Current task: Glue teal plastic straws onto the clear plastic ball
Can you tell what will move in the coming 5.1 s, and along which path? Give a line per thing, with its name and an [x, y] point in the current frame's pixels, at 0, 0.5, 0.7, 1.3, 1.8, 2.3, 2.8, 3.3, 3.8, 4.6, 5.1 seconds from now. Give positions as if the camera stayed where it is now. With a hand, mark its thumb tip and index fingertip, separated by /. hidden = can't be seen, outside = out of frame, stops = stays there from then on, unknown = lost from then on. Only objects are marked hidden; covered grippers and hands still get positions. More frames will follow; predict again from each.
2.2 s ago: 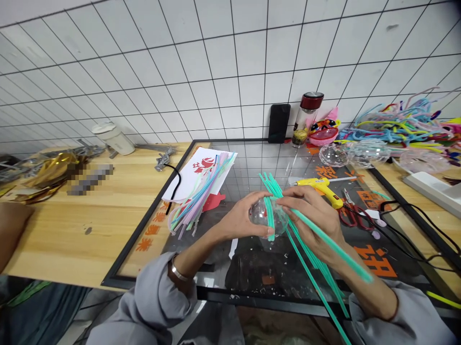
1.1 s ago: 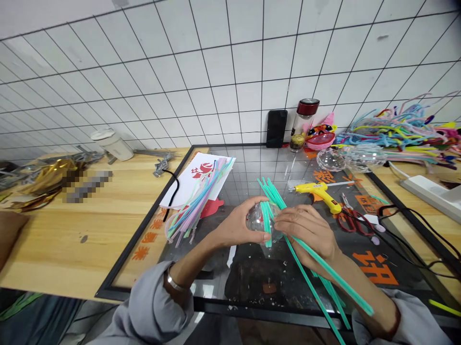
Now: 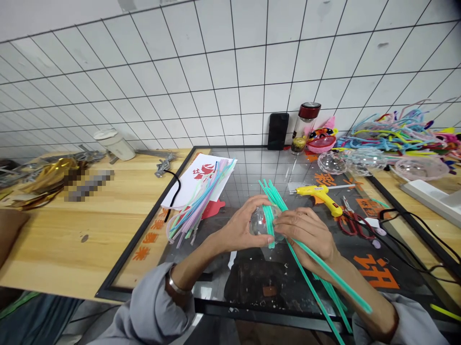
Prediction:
clear plastic ball: [266, 224] [265, 224] [265, 224] [264, 224] [265, 225] [266, 225] [267, 226] [273, 230] [274, 231] [272, 229] [270, 228]
teal fuzzy straw: [321, 264] [322, 264] [322, 263] [322, 264] [321, 264] [321, 265] [300, 280] [288, 286] [288, 287] [290, 282] [294, 281]
left hand: [272, 241]/[273, 207] [272, 241]/[274, 209] [272, 240]/[274, 208] [272, 240]/[274, 209] [273, 241]/[275, 212] [274, 258]/[273, 210] [275, 257]/[276, 214] [272, 256]/[279, 236] [271, 255]/[282, 236] [273, 256]/[281, 229] [275, 260]/[278, 219]
right hand: [289, 233]/[276, 233] [290, 232]/[274, 233] [289, 233]/[274, 232] [289, 232]/[275, 233] [287, 232]/[275, 232] [287, 233]/[274, 233] [290, 234]/[273, 235] [294, 210]/[281, 208] [288, 217]/[275, 213] [284, 218]/[272, 208] [283, 223]/[270, 208]

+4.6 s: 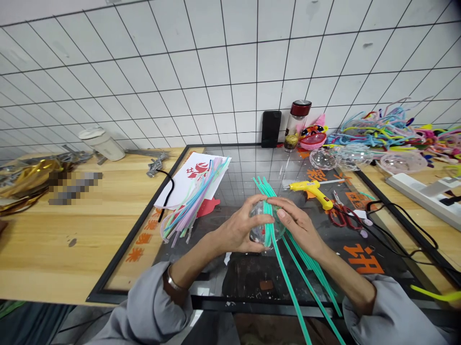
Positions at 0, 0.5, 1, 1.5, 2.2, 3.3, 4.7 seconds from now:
clear plastic ball: [267, 224] [264, 223] [262, 217] [258, 213] stops
teal fuzzy straw: [285, 273] [288, 272] [291, 222] [281, 203] [277, 195] [285, 199] [282, 196]
yellow hot glue gun: [312, 190] [312, 190] [312, 190] [309, 187] [305, 182] [299, 189] [300, 190]
left hand: [269, 250]/[276, 223] [270, 254]/[272, 214] [269, 238]/[263, 201] [266, 228]/[257, 197] [264, 224]/[255, 196] [267, 226]/[259, 197] [267, 225]/[259, 196]
right hand: [278, 213]/[267, 203] [277, 217]/[264, 203] [280, 212]/[268, 202] [305, 189]/[319, 188] [303, 190]/[313, 182] [298, 198]/[306, 194] [299, 198]/[308, 195]

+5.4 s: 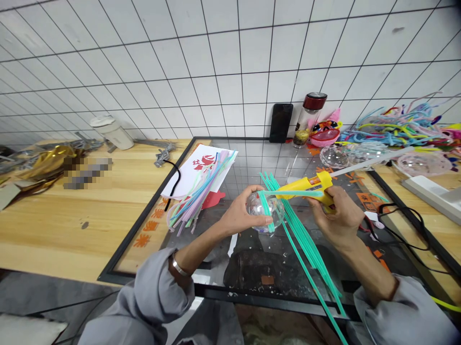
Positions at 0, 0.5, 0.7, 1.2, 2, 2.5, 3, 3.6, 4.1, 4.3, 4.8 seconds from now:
teal fuzzy straw: [290, 194] [291, 193] [292, 195] [291, 194] [296, 198] [293, 197] [292, 197] [296, 199] [304, 217] [304, 223] [301, 228]
right hand: [308, 197]/[318, 196] [309, 196]/[318, 196] [311, 196]/[318, 196] [310, 197]/[318, 194] [315, 199]/[319, 197] [306, 196]/[316, 189] [312, 188]/[320, 191] [285, 203]/[286, 177] [290, 213]/[280, 208] [291, 215]/[278, 212] [291, 217]/[277, 218]

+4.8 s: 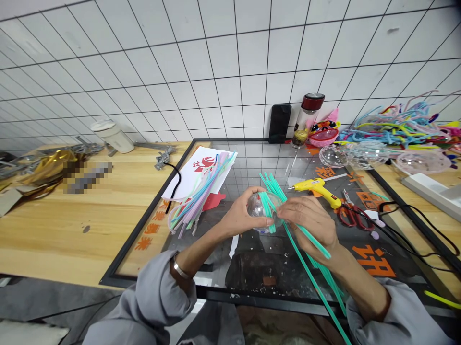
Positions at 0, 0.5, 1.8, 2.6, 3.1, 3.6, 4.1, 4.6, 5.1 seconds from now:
teal fuzzy straw: [301, 228] [298, 232] [297, 230] [298, 230] [290, 229] [271, 187] [273, 187] [278, 192] [281, 193]
yellow hot glue gun: [317, 188] [317, 188] [317, 188] [317, 188] [317, 188] [312, 187] [318, 174] [312, 183] [309, 184]
left hand: [272, 223]/[266, 193] [272, 221]/[265, 192] [274, 223]/[270, 200] [277, 239]/[272, 199] [272, 230]/[269, 195] [270, 218]/[259, 189] [271, 220]/[260, 191] [272, 223]/[262, 192] [273, 225]/[264, 192]
right hand: [291, 217]/[277, 218] [286, 221]/[274, 221] [286, 220]/[274, 221] [287, 221]/[275, 222] [287, 223]/[273, 216] [307, 191]/[324, 190] [316, 183]/[325, 177] [307, 193]/[319, 189] [304, 193]/[314, 192]

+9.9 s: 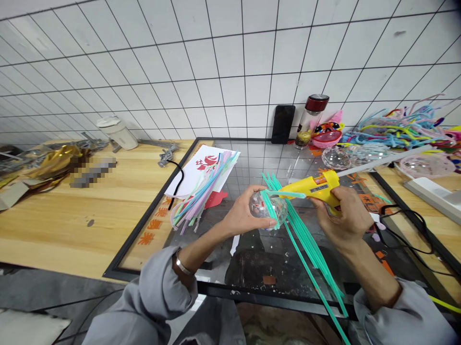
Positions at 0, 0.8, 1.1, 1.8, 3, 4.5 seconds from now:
teal fuzzy straw: [286, 194] [287, 196] [287, 196] [287, 196] [285, 192] [287, 216]
right hand: [312, 197]/[323, 195] [310, 196]/[322, 194] [310, 196]/[322, 193] [310, 196]/[320, 193] [301, 194]/[304, 176] [289, 216]/[272, 214]

